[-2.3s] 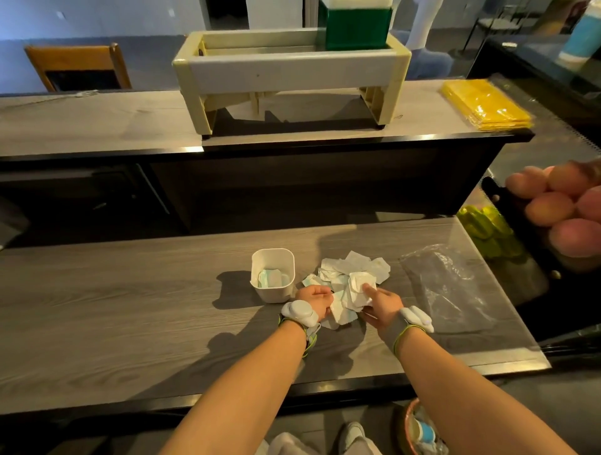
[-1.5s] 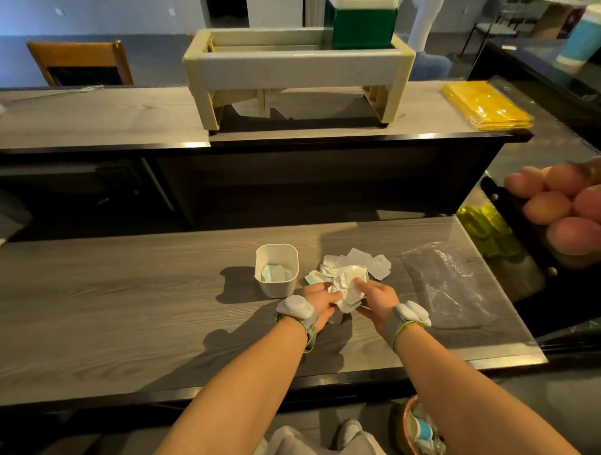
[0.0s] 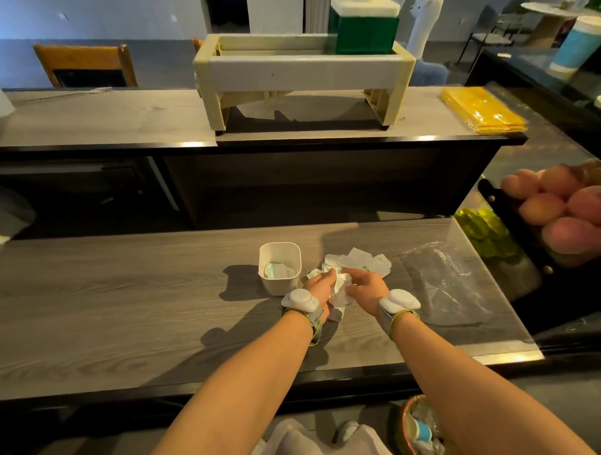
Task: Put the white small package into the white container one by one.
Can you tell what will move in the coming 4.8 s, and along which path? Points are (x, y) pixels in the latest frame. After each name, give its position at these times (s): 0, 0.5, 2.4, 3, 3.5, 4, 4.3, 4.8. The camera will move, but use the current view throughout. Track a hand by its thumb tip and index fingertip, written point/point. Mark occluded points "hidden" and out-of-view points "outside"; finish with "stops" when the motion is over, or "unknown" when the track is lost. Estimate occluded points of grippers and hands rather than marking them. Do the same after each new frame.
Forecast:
bunch of small white packets: (340, 284) (344, 281) (275, 268) stops
bunch of small white packets: hidden hidden hidden (312, 302) (312, 302) (324, 309) (318, 308) (317, 312)
left hand: (342, 266)/(342, 279) (341, 271)/(345, 266) (258, 265)/(257, 270) (251, 289)/(252, 298) (308, 306)/(311, 300) (317, 314)/(311, 317) (309, 312)/(310, 312) (320, 300)/(324, 305)
right hand: (350, 293)/(341, 273) (348, 271)/(344, 275) (273, 247)/(275, 251) (312, 253)/(308, 260) (329, 315)/(343, 296) (328, 319)/(346, 296) (334, 319)/(340, 314) (325, 316)/(321, 309)

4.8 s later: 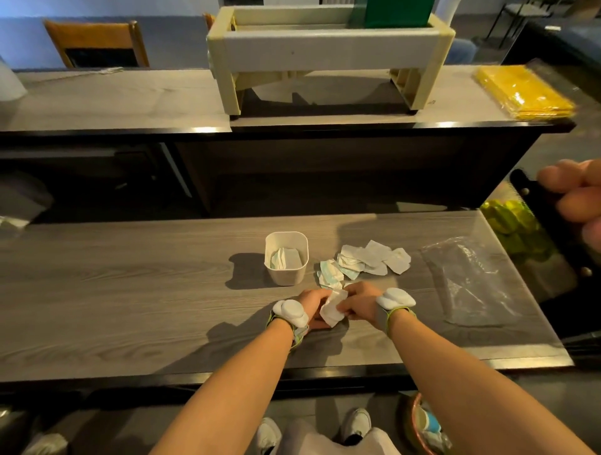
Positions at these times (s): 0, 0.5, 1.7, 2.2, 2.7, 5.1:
bunch of small white packets: (333, 308) (319, 302) (310, 305) (307, 305) (317, 297) (283, 258)
left hand: (337, 296)/(341, 300) (317, 304)/(317, 294) (306, 296)/(306, 294) (300, 296)/(303, 294) (303, 280)/(313, 291) (253, 267)/(260, 273)
right hand: (342, 312)/(338, 304) (349, 295)/(361, 283) (332, 291)/(330, 277) (349, 282)/(348, 281) (325, 300)/(325, 301) (304, 239)/(304, 244)

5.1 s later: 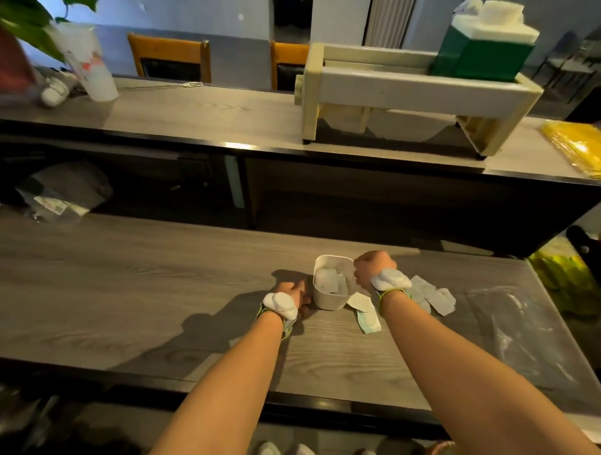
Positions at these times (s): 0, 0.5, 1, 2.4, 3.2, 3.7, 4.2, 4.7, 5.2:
bunch of small white packets: (363, 310) (364, 313) (368, 334) (375, 320) (380, 319) (377, 322) (369, 323) (367, 325) (372, 328)
left hand: (299, 286)/(306, 294) (334, 330)/(336, 331) (348, 340)/(352, 343) (376, 313)/(375, 315) (375, 312)/(380, 308) (373, 308)/(373, 305) (379, 325)/(365, 318) (369, 331)/(365, 324) (371, 328)/(363, 322)
right hand: (356, 267)/(353, 271) (366, 336)/(372, 313) (368, 336)/(374, 321) (402, 303)/(411, 290) (408, 296)/(408, 297) (395, 303)/(392, 286) (402, 313)/(397, 300) (407, 317)/(401, 315) (397, 330)/(395, 325)

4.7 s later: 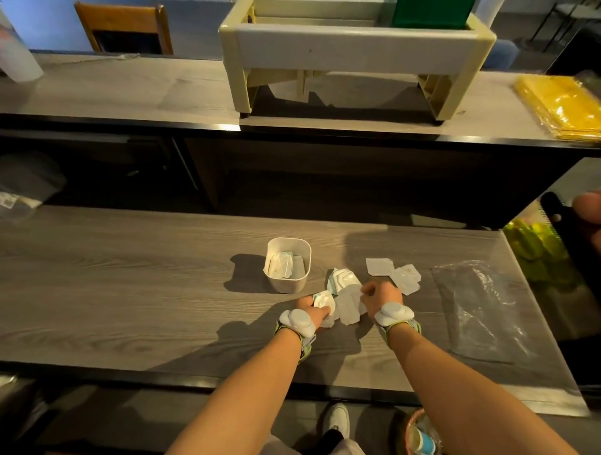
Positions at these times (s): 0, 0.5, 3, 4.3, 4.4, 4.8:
bunch of small white packets: (328, 306) (332, 309) (281, 263) stops
small white packet: hidden hidden hidden (368, 316) (364, 314) (323, 304)
left hand: (327, 312)/(326, 305) (329, 309)/(325, 303) (269, 264)/(258, 267) (326, 306)/(327, 307) (326, 305)/(325, 307) (318, 310)/(315, 308)
right hand: (366, 297)/(361, 294) (352, 311)/(352, 305) (287, 254)/(291, 253) (367, 304)/(375, 299) (360, 314)/(365, 304) (340, 282)/(334, 281)

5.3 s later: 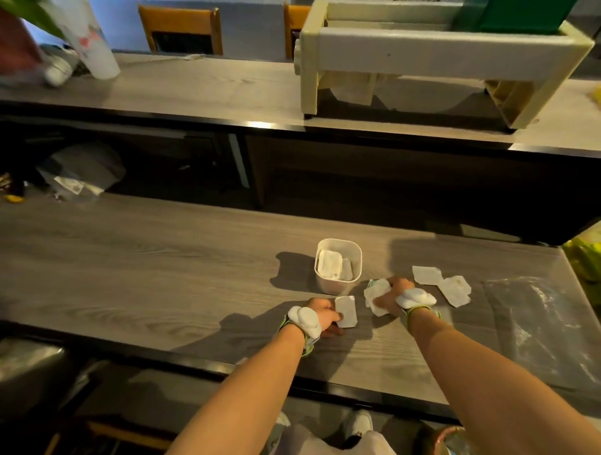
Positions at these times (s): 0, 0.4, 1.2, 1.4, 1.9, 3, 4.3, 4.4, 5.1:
small white packet: (346, 311) (345, 311) (358, 305) (367, 305) hidden hidden hidden hidden hidden
bunch of small white packets: (377, 296) (381, 308) (381, 315) (389, 316) (405, 295) (330, 255) hidden hidden (334, 265)
left hand: (339, 316)/(342, 311) (337, 315)/(343, 315) (368, 317)/(368, 310) (374, 319)/(377, 312) (400, 292)/(405, 300) (315, 261)/(313, 266) (347, 250)/(355, 259) (363, 254)/(370, 263) (420, 275)/(419, 271)
right hand: (367, 294)/(378, 297) (377, 314)/(380, 302) (377, 317)/(383, 306) (389, 313)/(390, 309) (416, 293)/(411, 281) (335, 258)/(338, 256) (380, 259)/(371, 264) (399, 271)/(390, 275) (445, 308)/(447, 298)

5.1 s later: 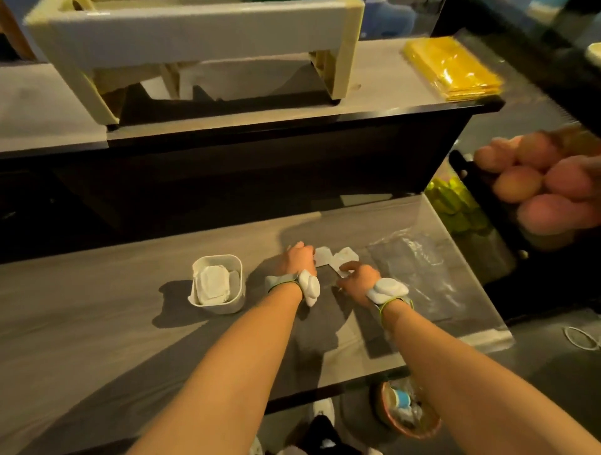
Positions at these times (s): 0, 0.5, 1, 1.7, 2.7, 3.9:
white plastic container: (218, 284) (218, 284) (218, 284) (218, 284) (218, 284) (187, 271)
small white packet: (322, 256) (315, 258) (298, 284) (283, 268) (212, 279) hidden
small white packet: (344, 261) (342, 259) (329, 273) (299, 254) (214, 266) (191, 265)
left hand: (310, 260)/(310, 255) (314, 265)/(310, 265) (296, 281)/(302, 290) (272, 266)/(281, 269) (206, 265)/(205, 268) (182, 298)/(167, 278)
right hand: (337, 285)/(339, 273) (336, 273)/(350, 250) (332, 279)/(333, 275) (299, 250)/(294, 253) (211, 277)/(218, 270) (195, 294)/(202, 281)

